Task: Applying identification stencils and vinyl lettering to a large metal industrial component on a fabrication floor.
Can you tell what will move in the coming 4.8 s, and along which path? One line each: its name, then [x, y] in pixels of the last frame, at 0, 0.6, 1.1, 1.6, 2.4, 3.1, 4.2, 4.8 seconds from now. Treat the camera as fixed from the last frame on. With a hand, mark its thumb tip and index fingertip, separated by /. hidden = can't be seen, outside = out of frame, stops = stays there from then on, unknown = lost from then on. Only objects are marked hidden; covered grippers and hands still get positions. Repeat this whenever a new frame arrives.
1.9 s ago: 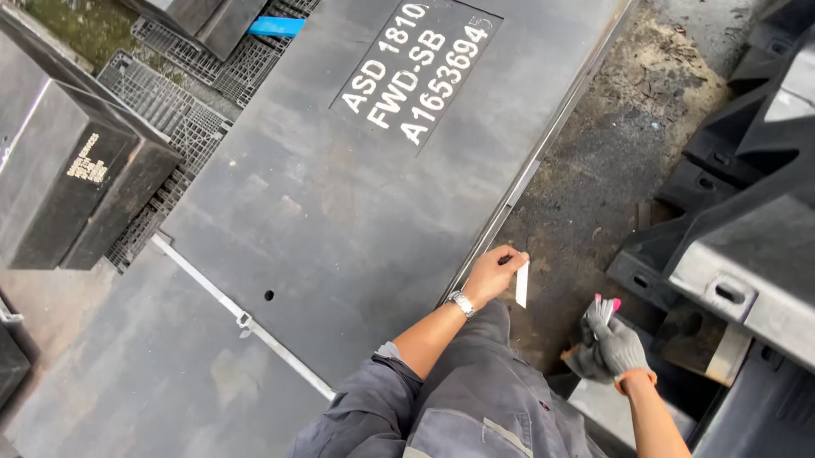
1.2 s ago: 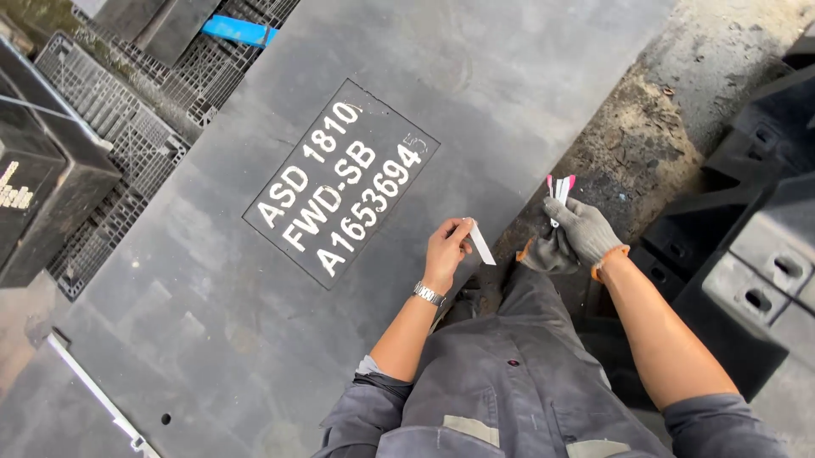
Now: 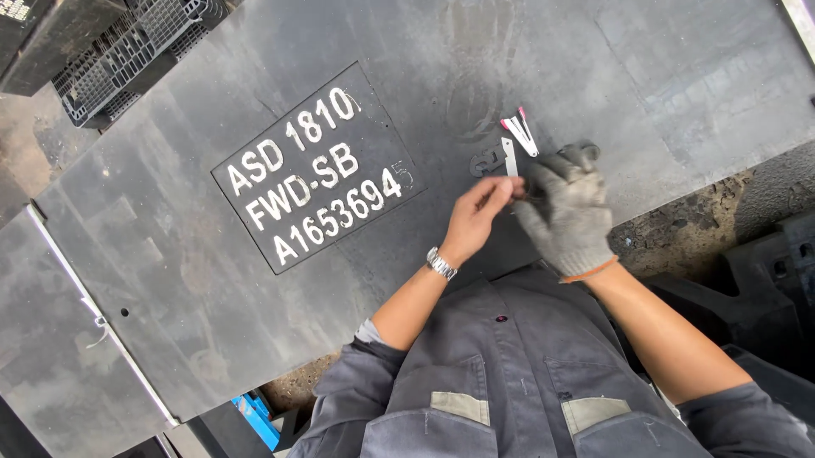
silver utility knife blade: [511, 160] [511, 160] [511, 160] [511, 160] [511, 160] [511, 160] [557, 170] [550, 175]
crumpled gray work glove with orange cuff: [541, 182] [601, 233] stops
gray work glove with orange cuff: [569, 216] [517, 237] [536, 213] [703, 174] [773, 178] [722, 138] stops
left hand: [506, 186]/[520, 183] [456, 163]/[477, 180] [527, 166]/[533, 163] [703, 103]/[719, 107] [796, 161]/[780, 156] [528, 188]/[520, 186] [558, 195]/[548, 165] [541, 198]/[517, 163]
right hand: [522, 202]/[537, 166] [522, 272]/[508, 270] [566, 273]/[556, 287] [717, 259]/[719, 274] outside [751, 273]/[778, 258] [633, 252]/[636, 244] [602, 244]/[603, 238]

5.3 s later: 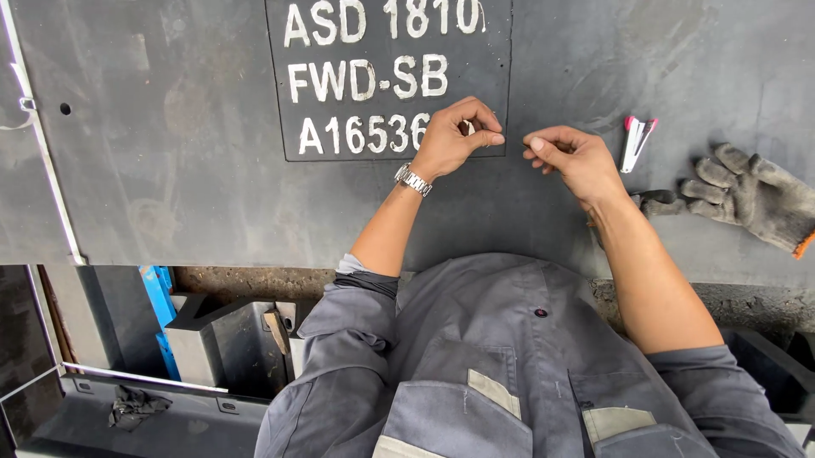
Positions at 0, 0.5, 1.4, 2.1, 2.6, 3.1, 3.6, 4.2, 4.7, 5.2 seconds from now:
silver utility knife blade: [512, 139] [490, 93] [494, 74] [495, 70] [493, 72] [494, 70] [491, 73] stops
left hand: [504, 141]/[497, 134] [486, 99]/[486, 90] [489, 86]/[489, 86] [492, 90]/[490, 88] [491, 91]/[489, 87] [491, 94]/[488, 90] [488, 97]/[487, 93] [484, 94]/[482, 89] stops
right hand: [533, 142]/[528, 139] [513, 115]/[525, 114] [515, 102]/[519, 95] [520, 103]/[522, 96] [518, 105]/[520, 95] [517, 102]/[519, 94] [514, 109]/[516, 97] [512, 102]/[511, 94] stops

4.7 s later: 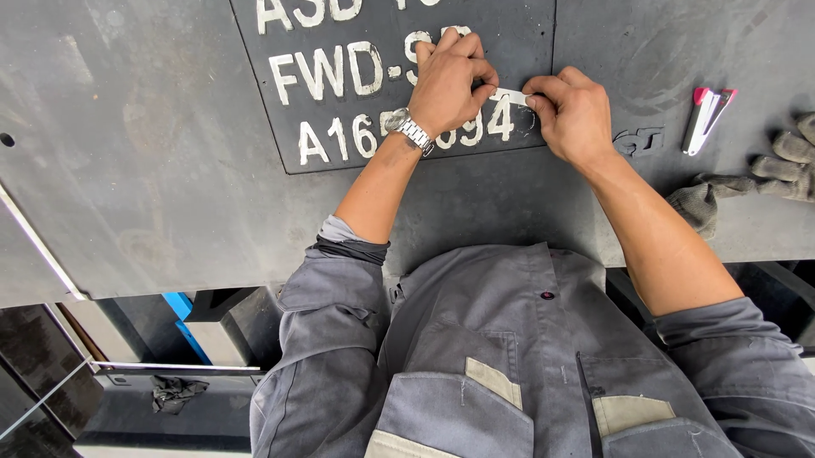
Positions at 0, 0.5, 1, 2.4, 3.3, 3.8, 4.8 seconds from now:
left hand: [493, 88]/[491, 87] [494, 89]/[492, 86] [491, 91]/[491, 89] [491, 90]/[489, 89] [489, 91]/[487, 92] [489, 94]/[486, 93] [456, 131]/[451, 129]
right hand: [529, 98]/[528, 89] [529, 97]/[526, 90] [530, 100]/[526, 94] [528, 102]/[525, 97] [533, 100]/[541, 100] [534, 98]/[530, 87] [520, 95]/[516, 89]

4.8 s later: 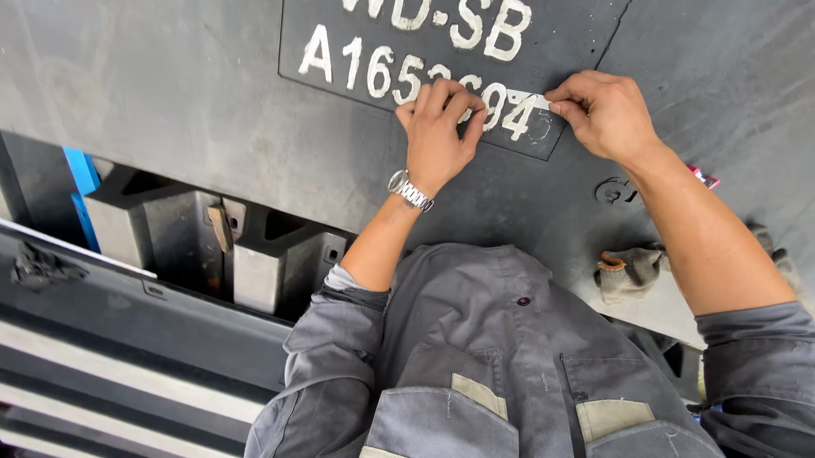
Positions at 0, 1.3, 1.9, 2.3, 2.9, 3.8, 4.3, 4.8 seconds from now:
silver utility knife blade: [531, 100] [538, 118] [539, 116] [538, 112] [541, 114] [538, 111] [542, 114] [557, 104]
left hand: [484, 116]/[481, 112] [504, 133]/[517, 102] [500, 112]/[505, 89] [505, 93]/[516, 79] [527, 90]/[521, 94] [524, 79]/[524, 83] [529, 87]/[523, 90] [521, 108]/[519, 111]
right hand: [553, 105]/[552, 98] [552, 126]/[541, 111] [550, 130]/[541, 109] [548, 126]/[541, 105] [548, 129]/[542, 103] [541, 128]/[538, 99] [546, 137]/[545, 105] [570, 125]/[571, 109]

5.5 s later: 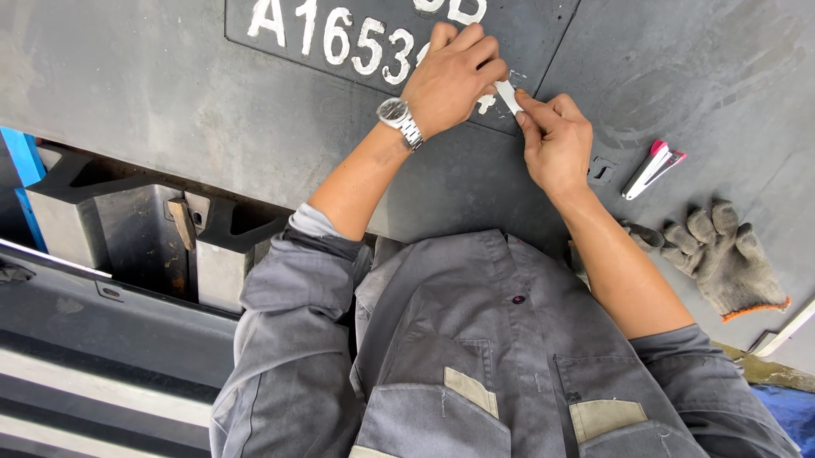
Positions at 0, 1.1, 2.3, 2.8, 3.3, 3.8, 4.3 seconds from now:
silver utility knife blade: [509, 98] [524, 103] [524, 99] [527, 109] [529, 110] [544, 94] [538, 92]
left hand: [496, 77]/[497, 76] [516, 69]/[513, 74] [523, 71]/[517, 73] [521, 72]/[516, 77] [523, 69]/[517, 73] [517, 78]/[511, 80] [525, 78]/[521, 74]
right hand: [519, 114]/[519, 91] [527, 124]/[529, 98] [524, 127]/[528, 100] [530, 129]/[534, 102] [541, 126]/[535, 102] [568, 100]/[567, 102] [546, 110]/[550, 93]

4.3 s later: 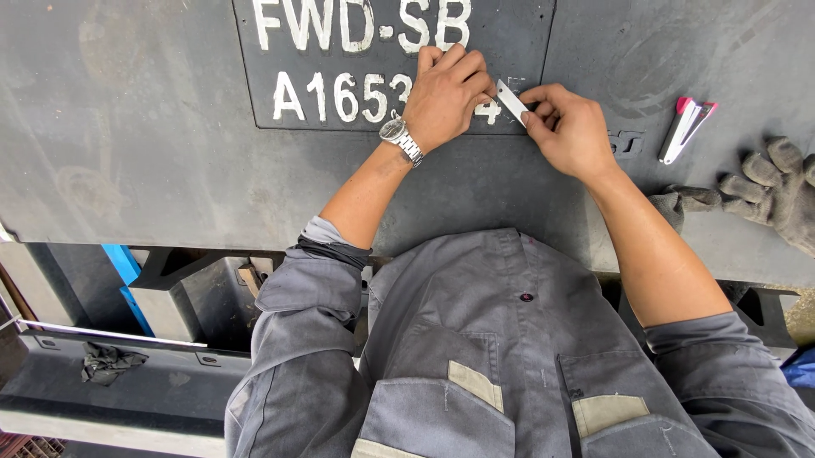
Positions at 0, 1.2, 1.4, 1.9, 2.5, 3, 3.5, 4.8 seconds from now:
silver utility knife blade: [513, 103] [529, 84] [541, 77] [510, 99] [509, 100] [505, 110] [534, 86] [499, 96]
right hand: [525, 117]/[525, 100] [525, 89]/[528, 89] [539, 82]/[540, 84] [519, 113]/[511, 91] [518, 111]/[508, 91] [518, 119]/[507, 105] [550, 97]/[561, 94] [514, 98]/[502, 88]

